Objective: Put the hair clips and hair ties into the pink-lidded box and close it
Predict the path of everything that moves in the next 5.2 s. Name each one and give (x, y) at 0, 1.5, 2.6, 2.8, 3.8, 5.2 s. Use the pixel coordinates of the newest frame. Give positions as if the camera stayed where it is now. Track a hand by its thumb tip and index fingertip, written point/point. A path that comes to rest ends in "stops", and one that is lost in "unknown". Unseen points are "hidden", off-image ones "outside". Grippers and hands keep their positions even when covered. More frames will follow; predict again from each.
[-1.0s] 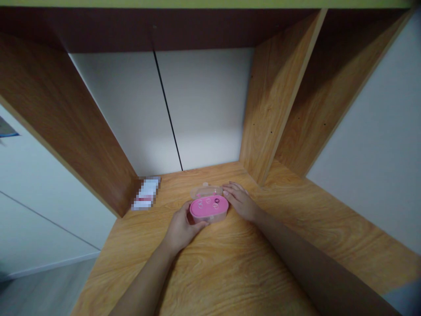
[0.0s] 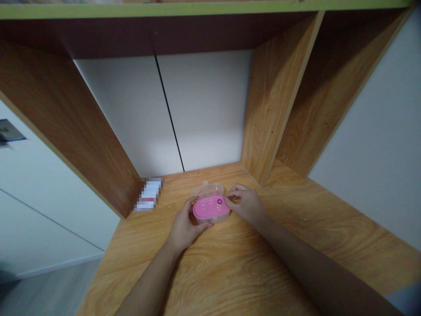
pink oval tray: (211, 207) (210, 206) (243, 187) (242, 187) (241, 182) (243, 179)
small rings: (219, 202) (219, 200) (249, 183) (248, 184) (236, 194) (236, 194)
right hand: (225, 198)/(224, 200) (225, 197)/(223, 198) (254, 178)/(253, 179) (253, 177)/(251, 178) (249, 178)/(244, 176) (257, 174)/(253, 174)

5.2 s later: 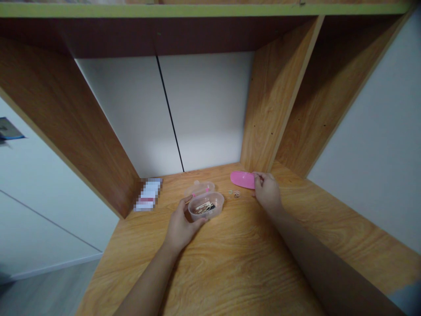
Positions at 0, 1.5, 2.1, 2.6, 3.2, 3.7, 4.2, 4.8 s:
pair of black hair clips: (211, 207) (211, 207) (209, 209) (211, 209) (212, 213) hidden hidden (212, 221)
left hand: (206, 219)/(194, 197) (206, 219)/(195, 196) (204, 216)/(196, 197) (202, 216)/(199, 200) (203, 217)/(202, 209) (199, 215)/(204, 214) stops
right hand: (257, 175)/(253, 174) (222, 206)/(218, 203) (221, 209)/(216, 187) (224, 208)/(217, 192) (225, 209)/(222, 205) stops

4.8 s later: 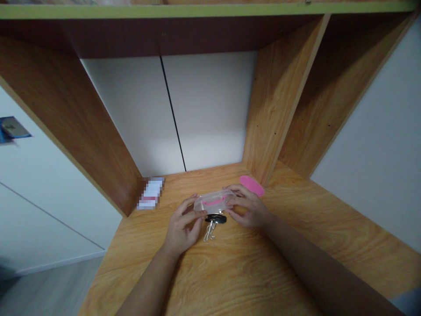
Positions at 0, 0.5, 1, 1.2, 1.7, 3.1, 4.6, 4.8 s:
clear plastic box with hinged lid and pink handle: (214, 202) (214, 200) (216, 199) (209, 191) (199, 189) (203, 193) stops
small gold hair clip: hidden (218, 214) (218, 214) (218, 214) (218, 214) (223, 223) (229, 213) (227, 222)
left hand: (200, 218)/(207, 215) (200, 218)/(206, 205) (206, 219)/(205, 199) (200, 211)/(200, 200) (195, 205)/(191, 195) (198, 208)/(195, 198) stops
right hand: (229, 211)/(226, 208) (228, 207)/(226, 201) (230, 202)/(227, 194) (229, 202)/(228, 181) (221, 218)/(215, 209) (227, 227)/(217, 223) (225, 211)/(223, 213) (225, 206)/(223, 210)

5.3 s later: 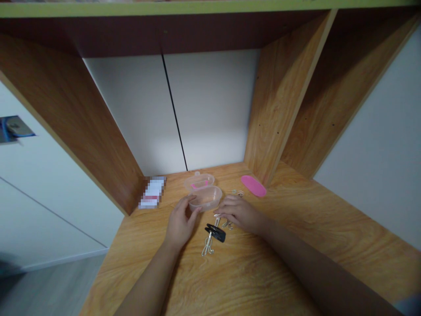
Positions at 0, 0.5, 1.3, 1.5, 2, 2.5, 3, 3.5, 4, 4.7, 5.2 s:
clear plastic box with hinged lid and pink handle: (204, 193) (204, 193) (212, 199) (213, 199) (214, 200) (213, 200) (208, 196) stops
small gold hair clip: (229, 224) (229, 224) (229, 224) (229, 224) (229, 224) (229, 224) (229, 221) (229, 221) (228, 204) hidden hidden
slim gold hair clip: (217, 219) (215, 219) (217, 201) (218, 203) hidden hidden hidden hidden hidden hidden hidden
left hand: (199, 207)/(196, 198) (198, 207)/(196, 198) (206, 215)/(199, 195) (207, 217)/(201, 196) (207, 218)/(202, 197) (207, 217)/(202, 197) (202, 211)/(196, 193) stops
right hand: (220, 215)/(214, 216) (222, 216)/(217, 218) (223, 204)/(221, 203) (222, 205)/(219, 201) (223, 203)/(220, 202) (226, 207)/(214, 204) (229, 223)/(228, 218) (229, 224)/(232, 219) (231, 206)/(231, 207) (214, 229)/(206, 229) (208, 245)/(202, 241)

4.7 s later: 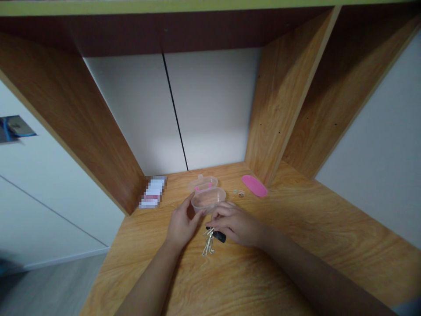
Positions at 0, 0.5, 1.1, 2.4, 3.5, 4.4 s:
gold looped hair clips: (209, 244) (207, 248) (211, 245) (217, 251) (215, 259) (216, 253)
right hand: (215, 229)/(207, 229) (209, 246)/(202, 241) (215, 244)/(205, 240) (218, 242)/(207, 238) (221, 260)/(209, 260) (224, 246)/(210, 249)

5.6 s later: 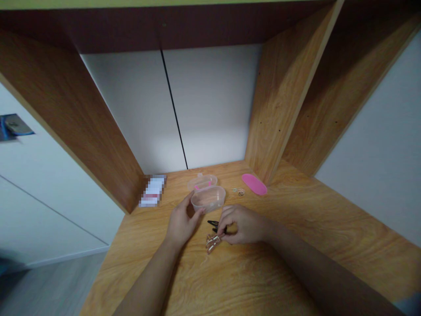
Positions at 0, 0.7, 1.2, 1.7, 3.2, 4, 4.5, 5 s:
clear plastic box with hinged lid and pink handle: (207, 194) (208, 195) (212, 197) (213, 198) (209, 194) (209, 195) (214, 199) (215, 199)
pair of black hair clips: (214, 226) (214, 226) (214, 226) (214, 226) (215, 224) (220, 200) (223, 205) (218, 210)
gold looped hair clips: (213, 241) (214, 221) (215, 194) (216, 205) (212, 202) (212, 202) hidden hidden
left hand: (203, 207)/(195, 191) (202, 208)/(195, 190) (205, 212)/(199, 193) (206, 214)/(200, 194) (202, 208)/(196, 191) (204, 210)/(197, 192) (207, 215)/(202, 195) (207, 214)/(202, 195)
right hand: (223, 239)/(218, 239) (222, 224)/(220, 222) (225, 200)/(221, 197) (224, 203)/(219, 201) (218, 229)/(217, 224) (222, 203)/(223, 201) (225, 198)/(223, 200) (229, 193)/(229, 198)

